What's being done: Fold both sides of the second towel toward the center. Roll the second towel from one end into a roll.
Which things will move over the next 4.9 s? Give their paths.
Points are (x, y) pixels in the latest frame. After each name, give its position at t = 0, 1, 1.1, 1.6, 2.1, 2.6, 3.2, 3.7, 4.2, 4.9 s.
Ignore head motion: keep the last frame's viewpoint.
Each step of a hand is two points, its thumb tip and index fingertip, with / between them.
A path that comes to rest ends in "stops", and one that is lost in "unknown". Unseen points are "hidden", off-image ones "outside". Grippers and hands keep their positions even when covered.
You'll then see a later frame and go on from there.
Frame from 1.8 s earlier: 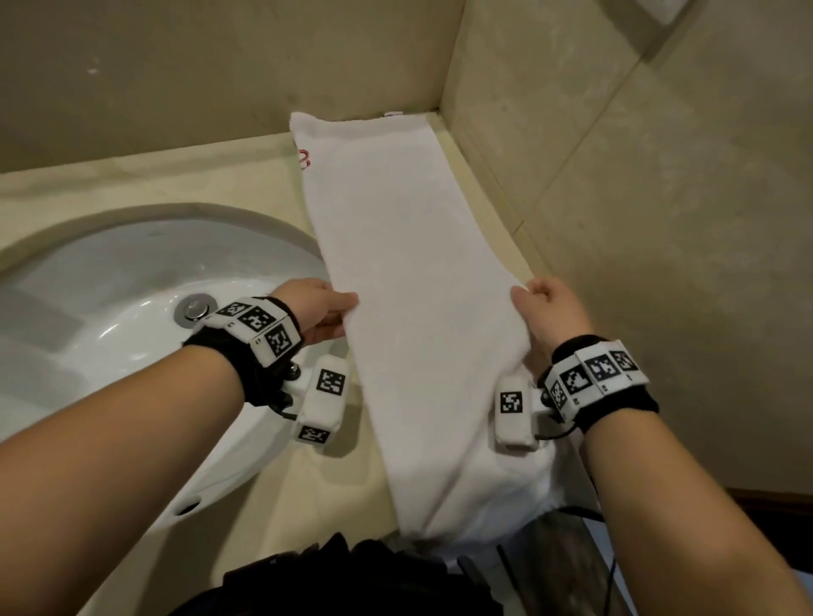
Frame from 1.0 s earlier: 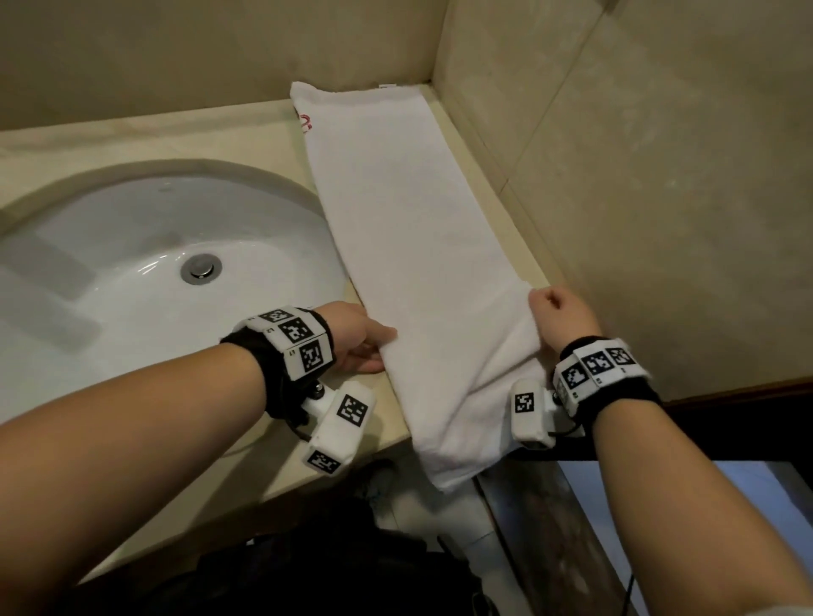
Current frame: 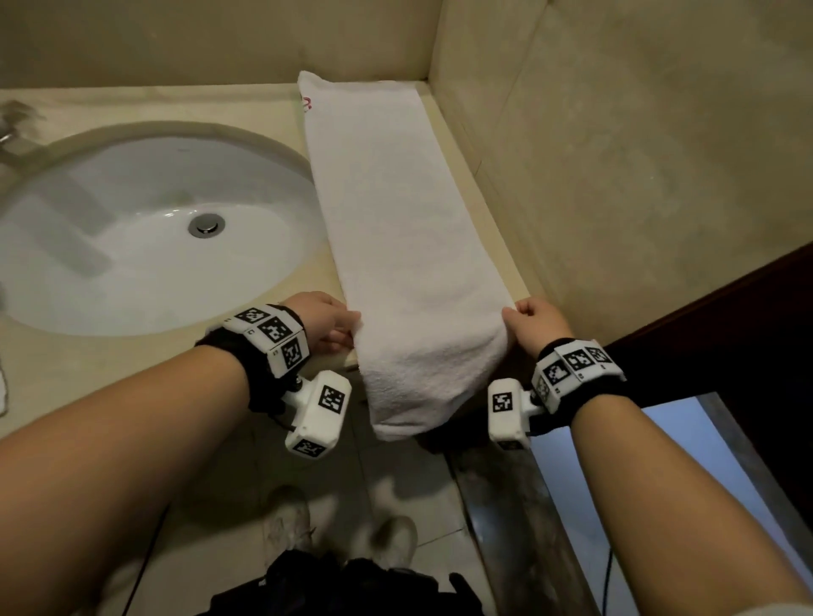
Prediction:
white towel with red logo: (404, 241) (399, 243) (399, 242) (400, 231) (411, 224) (398, 230) (398, 230) (392, 205) (373, 135) (366, 137)
left hand: (359, 323)/(349, 318) (378, 313)/(361, 332) (384, 309)/(365, 333) (345, 331)/(348, 343) (384, 443)/(380, 433) (339, 401)/(336, 408) (305, 121)/(303, 136) (326, 138)/(313, 135) (282, 10)/(284, 6) (285, 37)/(276, 33)
right hand: (502, 308)/(508, 315) (512, 310)/(513, 319) (499, 301)/(512, 320) (474, 309)/(472, 293) (384, 383)/(368, 370) (408, 330)/(404, 329) (425, 128)/(439, 131) (419, 128)/(432, 133) (421, 14)/(418, 10) (406, 32)/(407, 29)

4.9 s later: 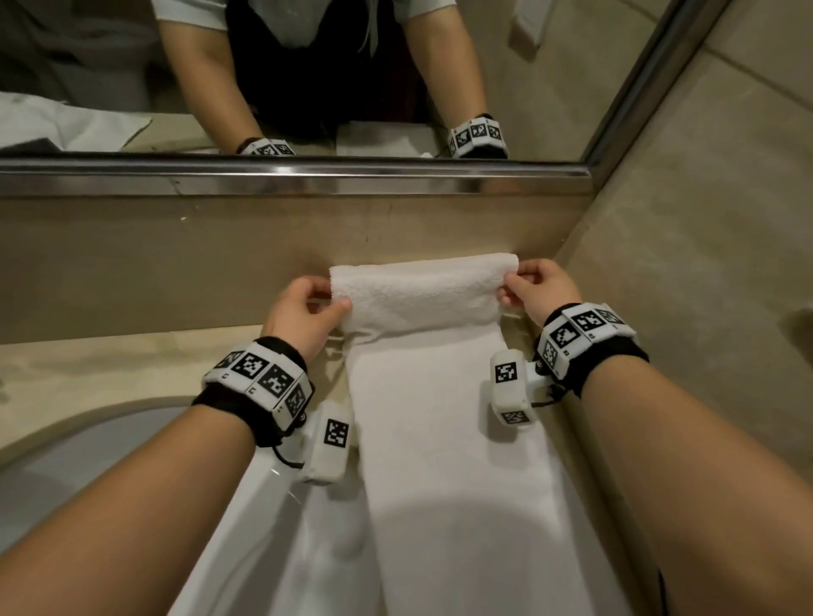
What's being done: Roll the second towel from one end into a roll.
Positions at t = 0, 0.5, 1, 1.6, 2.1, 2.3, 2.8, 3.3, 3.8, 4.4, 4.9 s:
white towel with red logo: (445, 432) (494, 582) outside outside outside outside outside outside outside outside outside
left hand: (347, 294)/(335, 286) (429, 601)/(431, 591) outside outside outside outside outside outside outside outside outside
right hand: (507, 275)/(508, 269) (546, 476)/(538, 473) outside outside outside outside outside outside outside outside outside

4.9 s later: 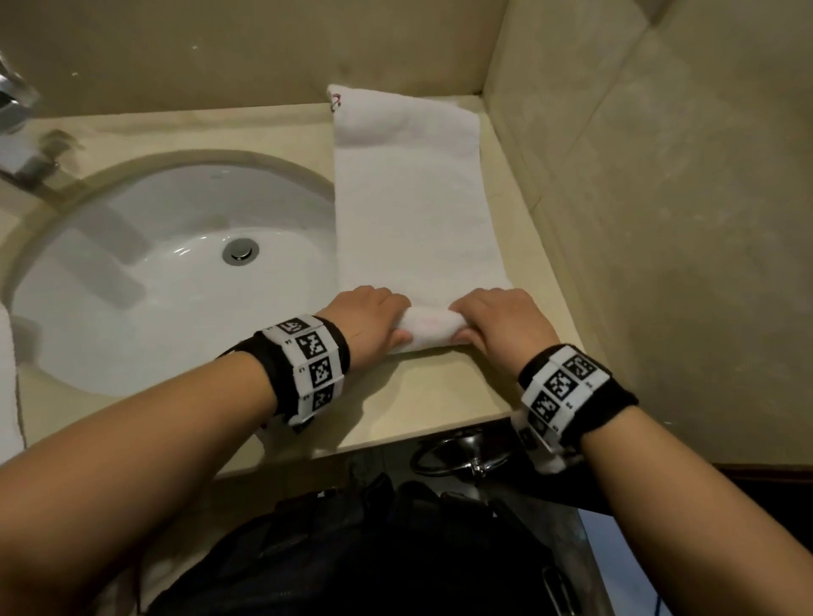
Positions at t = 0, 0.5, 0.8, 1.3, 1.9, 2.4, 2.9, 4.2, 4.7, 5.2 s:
white towel with red logo: (417, 235) (413, 226) (414, 224) (409, 228) (417, 240) (416, 235) (419, 226) (423, 223) (424, 241) (425, 217)
left hand: (411, 331)/(405, 301) (413, 320)/(396, 290) (405, 317)/(398, 289) (407, 300)/(401, 283) (398, 332)/(398, 293) (401, 302)/(404, 274) (401, 267)/(402, 241) (405, 263)/(419, 198) (392, 277)/(419, 206) (379, 250)/(415, 178)
right hand: (454, 331)/(451, 312) (449, 313)/(447, 295) (441, 308)/(452, 280) (442, 319)/(453, 274) (431, 349)/(442, 297) (436, 323)/(443, 271) (436, 291)/(448, 244) (437, 223)/(443, 215) (430, 253)/(437, 242) (452, 253)/(466, 202)

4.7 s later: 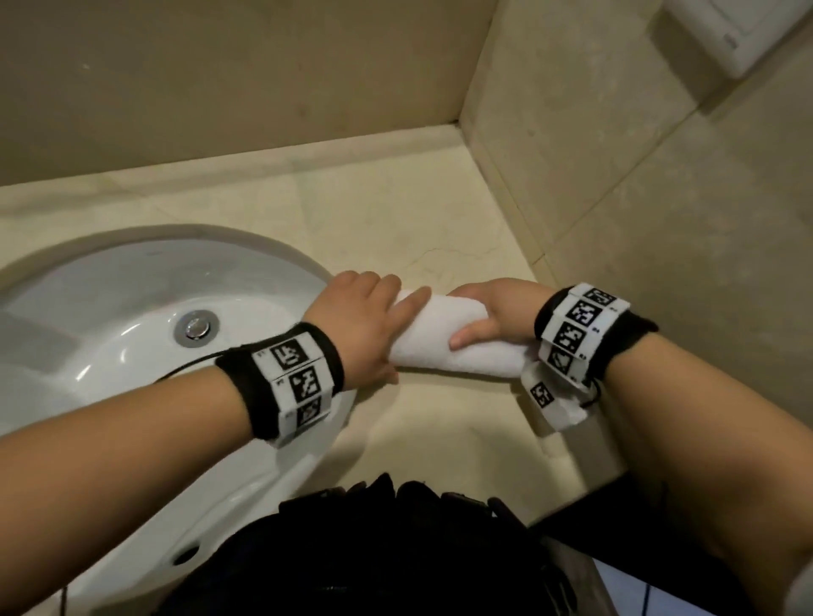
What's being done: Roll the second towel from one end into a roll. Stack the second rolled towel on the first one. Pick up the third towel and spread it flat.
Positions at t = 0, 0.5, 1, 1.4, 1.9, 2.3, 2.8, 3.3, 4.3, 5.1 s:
white towel with red logo: (434, 334) (427, 299) (405, 325) (287, 331) outside outside outside outside stops
white towel with red logo: hidden hidden outside outside outside outside outside outside (475, 454) (449, 483)
left hand: (400, 374)/(420, 286) (378, 337)/(411, 252) (342, 369)/(370, 297) (168, 457)/(178, 349) outside outside outside outside (526, 526)/(468, 460) (544, 503)/(537, 419)
right hand: (442, 346)/(441, 318) (462, 335)/(466, 266) (480, 376)/(458, 313) (382, 415)/(334, 335) outside outside outside outside (572, 423)/(541, 411) outside/(789, 302)

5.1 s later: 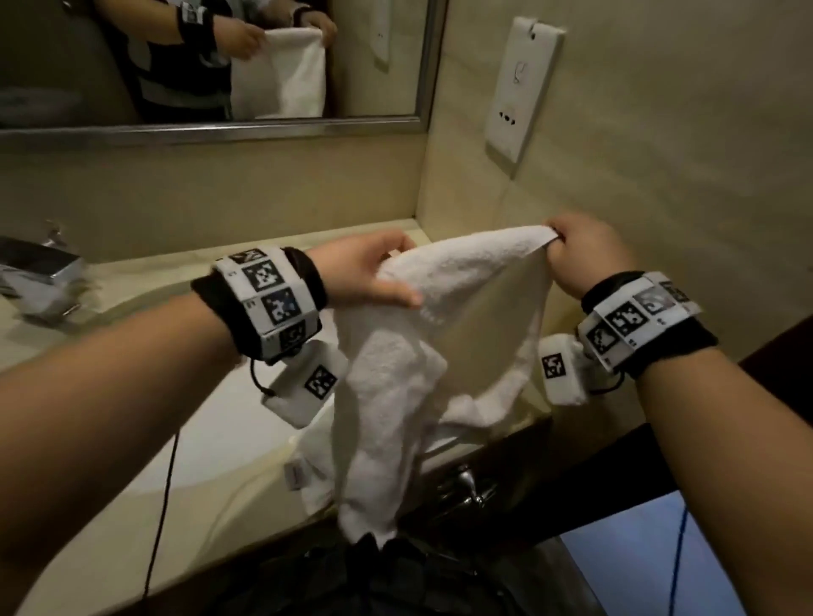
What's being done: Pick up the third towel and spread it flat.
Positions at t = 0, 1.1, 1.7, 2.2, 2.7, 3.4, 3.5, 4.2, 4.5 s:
white towel with red logo: (400, 362) (365, 346) (363, 303) (345, 334) (349, 332) (350, 319) (355, 329) (367, 298) (381, 301)
left hand: (421, 298)/(418, 271) (239, 285)/(253, 260) (190, 174)/(211, 168) (236, 264)/(238, 274) (221, 255)/(224, 267) (333, 442)/(331, 415) (335, 460)/(340, 427) (426, 349)/(416, 312) (381, 344)/(387, 331)
right hand: (553, 237)/(541, 238) (463, 328)/(456, 287) (458, 145)/(450, 164) (403, 274)/(410, 258) (428, 224)/(439, 231) (377, 439)/(381, 407) (391, 465)/(389, 430) (457, 251)/(455, 270) (541, 275)/(532, 278)

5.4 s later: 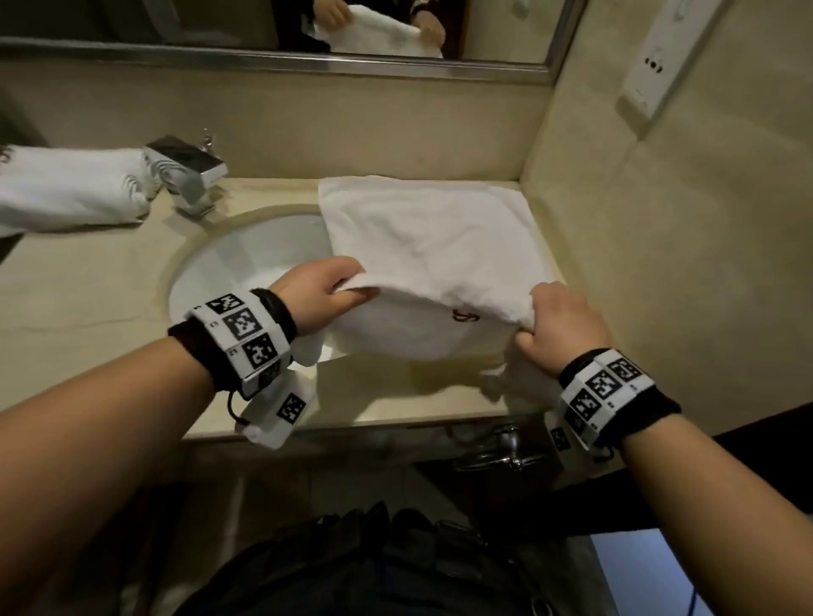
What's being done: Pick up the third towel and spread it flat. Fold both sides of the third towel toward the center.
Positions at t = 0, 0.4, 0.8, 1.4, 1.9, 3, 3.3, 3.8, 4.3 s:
white towel with red logo: (432, 273) (415, 287) (426, 320) (440, 329) (445, 326) (415, 292) (422, 290) (432, 306) (445, 327)
left hand: (374, 287)/(363, 292) (418, 351)/(398, 363) (353, 435)/(344, 428) (314, 418)/(305, 393) (312, 433)/(317, 423) (303, 227)/(310, 228) (315, 220)/(322, 223) (339, 238)/(337, 237) (326, 399)/(331, 388)
right hand: (518, 333)/(533, 310) (416, 368)/(445, 342) (576, 434)/(563, 419) (568, 400)/(583, 389) (586, 372)/(593, 357) (514, 230)/(508, 229) (518, 228)/(518, 227) (522, 233)/(521, 234) (562, 373)/(573, 375)

